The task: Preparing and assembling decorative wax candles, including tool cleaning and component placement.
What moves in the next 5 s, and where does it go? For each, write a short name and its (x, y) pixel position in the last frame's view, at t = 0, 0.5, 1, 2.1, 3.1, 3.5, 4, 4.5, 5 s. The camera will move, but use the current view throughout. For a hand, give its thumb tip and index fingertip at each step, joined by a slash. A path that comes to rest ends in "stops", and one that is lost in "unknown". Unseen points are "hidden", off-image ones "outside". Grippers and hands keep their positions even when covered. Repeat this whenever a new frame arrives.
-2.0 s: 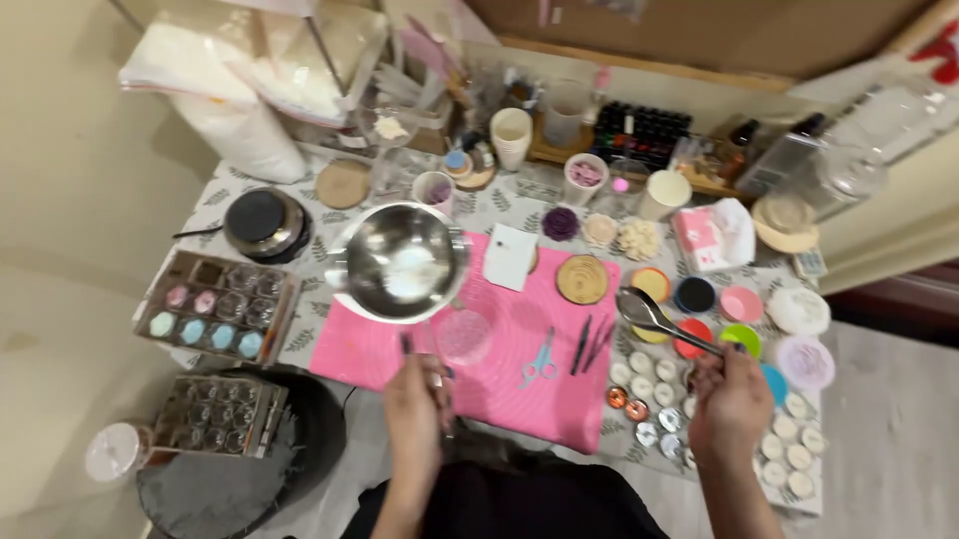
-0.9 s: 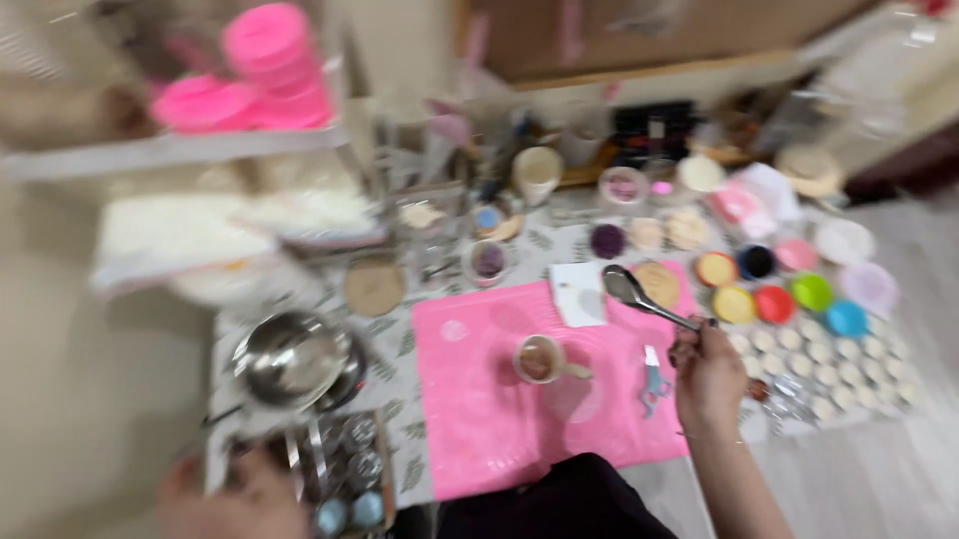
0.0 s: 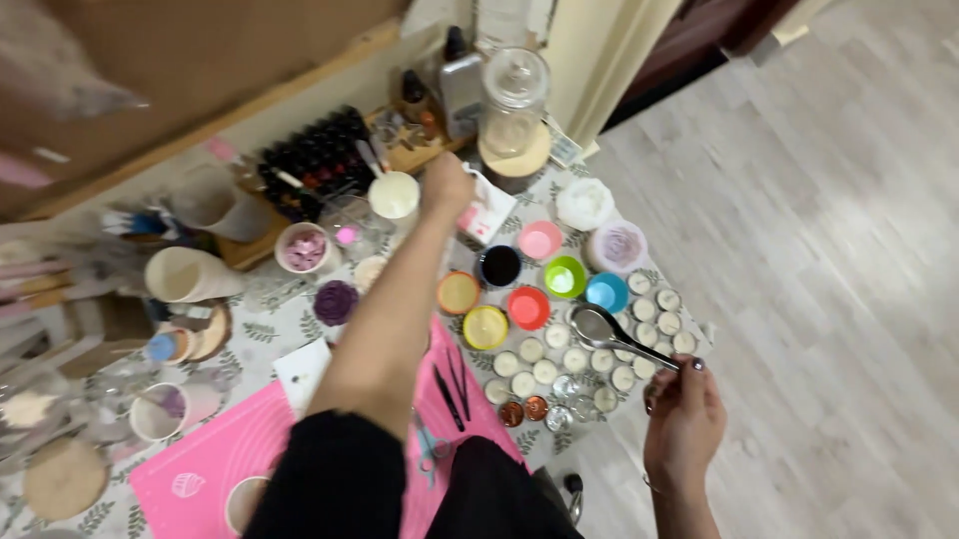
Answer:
large steel spoon: (617, 338) (604, 327) (607, 333) outside outside outside outside outside outside
white tissue: (477, 189) (498, 164) (451, 85) outside outside outside outside outside outside
left hand: (470, 180)/(459, 173) (480, 139)/(480, 131) (410, 97)/(395, 80) outside outside outside outside outside outside
right hand: (697, 366)/(678, 360) (686, 349)/(665, 346) (694, 359)/(673, 357) outside outside outside outside outside outside

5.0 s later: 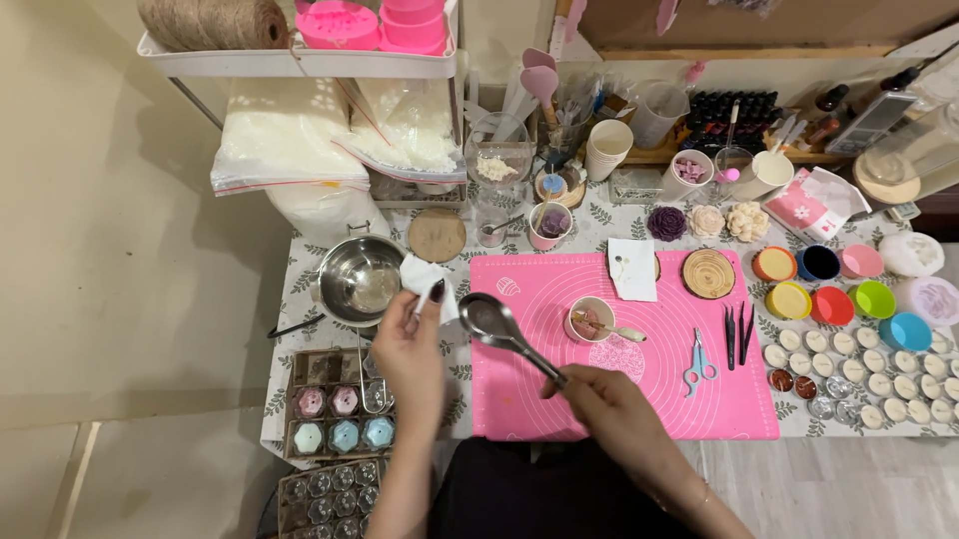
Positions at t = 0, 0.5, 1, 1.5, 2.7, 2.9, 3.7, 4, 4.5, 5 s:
large steel spoon: (509, 335) (526, 359) (507, 337) (472, 242) (440, 257) (447, 266) stops
white tissue: (427, 287) (464, 359) (478, 365) (359, 388) (387, 413) (436, 385) (603, 355) (622, 362) (625, 322) (673, 359)
left hand: (434, 298)/(434, 288) (466, 352)/(470, 351) (458, 343)/(467, 336) (306, 410)/(347, 376) (358, 413)/(370, 395) (411, 381)/(427, 379) (591, 374)/(589, 356) (619, 385)/(624, 362) (600, 330)/(626, 317) (657, 372)/(657, 350)
right hand: (568, 389)/(549, 399) (589, 369)/(580, 367) (578, 368)/(564, 380) (493, 272)/(478, 274) (456, 308)/(454, 305) (451, 405)/(436, 346) (712, 316)/(663, 258) (755, 328)/(744, 263) (834, 323)/(728, 260) (781, 288)/(723, 229)

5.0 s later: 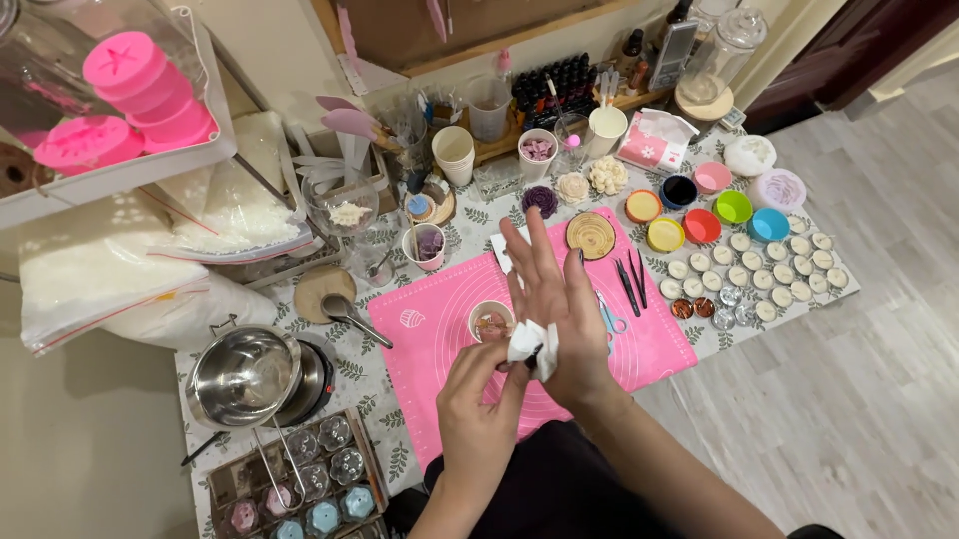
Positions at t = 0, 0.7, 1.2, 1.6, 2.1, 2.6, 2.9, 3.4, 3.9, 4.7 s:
white tissue: (533, 347) (520, 336) (517, 329) (497, 306) (513, 317) (623, 261) (710, 199) (898, 196) (795, 237) hidden
left hand: (524, 365)/(516, 345) (514, 351)/(515, 336) (507, 342)/(505, 326) (485, 317)/(477, 307) (499, 333)/(488, 330) (603, 278)/(594, 273) (706, 215)/(697, 202) (890, 217)/(877, 210) (821, 196)/(789, 175) (773, 164)/(766, 156)
right hand: (576, 255)/(528, 212) (548, 253)/(505, 213) (539, 238)/(483, 216) (530, 243)/(472, 226) (534, 250)/(473, 239) (680, 210)/(598, 193) (839, 156)/(758, 151) (900, 222)/(880, 207) (813, 236)/(801, 238) (867, 220)/(847, 223)

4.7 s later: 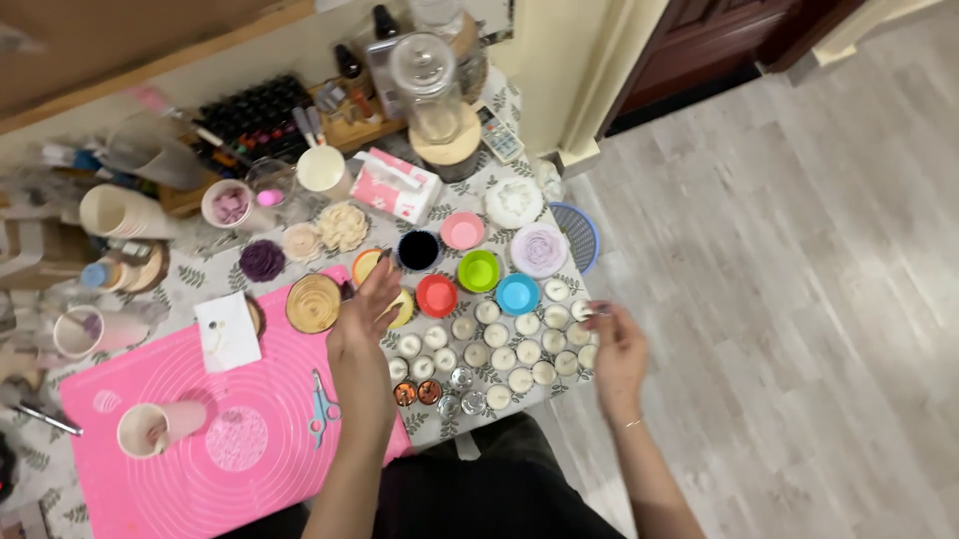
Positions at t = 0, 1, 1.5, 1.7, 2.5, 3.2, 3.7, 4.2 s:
small gold spoon with white handle: (159, 437) (159, 437) (159, 437) (159, 437) (119, 446) (80, 450) (81, 457) (86, 459)
left hand: (352, 296)/(385, 266) outside outside outside (38, 537)/(67, 510) (31, 479)/(36, 467) (11, 497)/(14, 484) (2, 496)/(13, 470)
right hand: (602, 311)/(587, 309) (175, 475)/(177, 455) (153, 498)/(170, 463) (145, 460)/(155, 442) (106, 468)/(108, 444) (70, 469)/(66, 445) (81, 468)/(90, 445) (86, 467)/(95, 446)

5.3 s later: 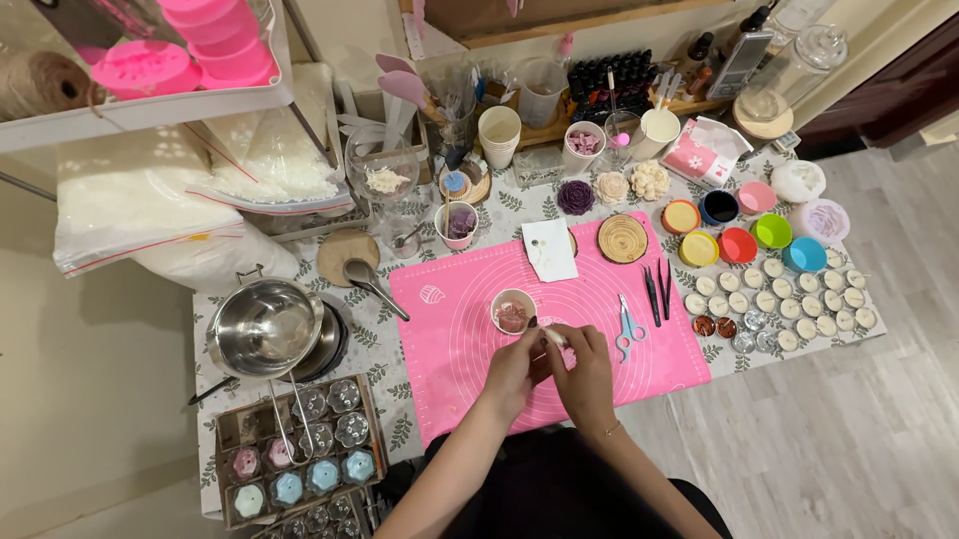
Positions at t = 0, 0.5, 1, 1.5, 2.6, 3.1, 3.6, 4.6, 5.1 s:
small gold spoon with white handle: (544, 331) (530, 337) (505, 353) (508, 338) (519, 304) (661, 210) (693, 185) (681, 213) (630, 253)
folded stained paper napkin: (550, 250) (550, 250) (550, 250) (565, 232) (575, 236) (575, 236) (575, 236) hidden hidden
white tissue: (716, 142) (716, 142) (716, 142) (716, 142) (716, 142) (775, 94) (818, 50) (695, 190) (634, 231)
pink tissue pack: (704, 154) (704, 154) (704, 154) (704, 154) (719, 149) (720, 139) (700, 139) stops
left hand: (534, 329)/(548, 337) (528, 340)/(539, 349) (505, 357)/(519, 363) (506, 358)/(510, 366) (514, 326)/(524, 325) (658, 238)/(665, 237) (693, 217)/(697, 219) (682, 249)/(683, 248) (630, 273)/(637, 293)
right hand: (552, 345)/(555, 328) (540, 360)/(540, 350) (568, 290)/(575, 281) (576, 253)/(581, 257) (728, 176)/(749, 155) (758, 100)/(763, 95) (802, 69)/(806, 67) (681, 225)/(663, 225) (632, 211)/(616, 221)

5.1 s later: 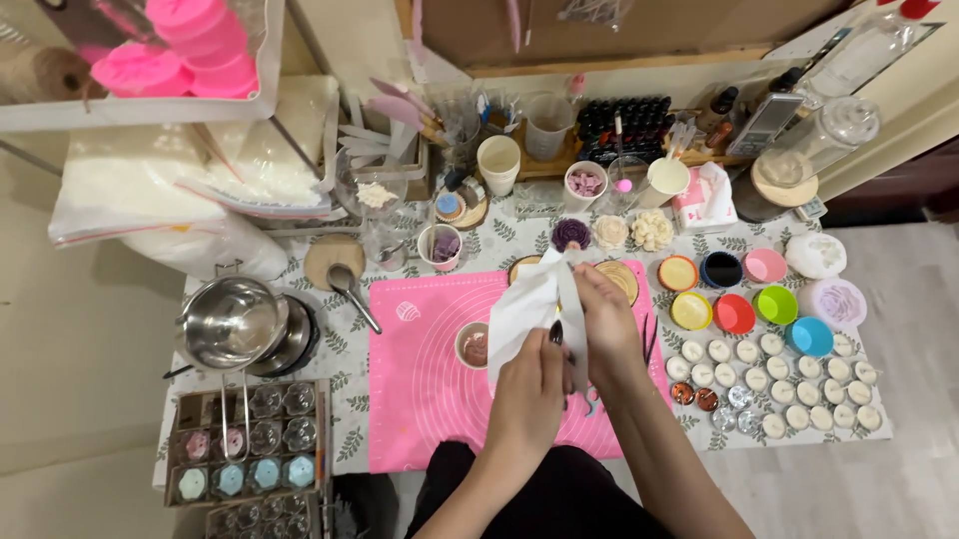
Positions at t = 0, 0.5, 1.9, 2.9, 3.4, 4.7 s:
small gold spoon with white handle: (557, 317) (534, 307) (530, 293) (523, 300) (517, 307) (561, 294)
white tissue: (530, 304) (508, 305) (508, 288) (531, 274) (527, 266) (566, 250)
left hand: (552, 339)/(561, 359) (527, 330)/(544, 354) (531, 312)/(546, 331) (536, 322)/(536, 329) (531, 314)/(543, 314) (540, 296)/(588, 287)
right hand: (573, 273)/(556, 280) (549, 262)/(538, 273) (538, 251)/(519, 258) (549, 261)/(533, 291) (539, 253)/(525, 285) (565, 231)/(537, 238)

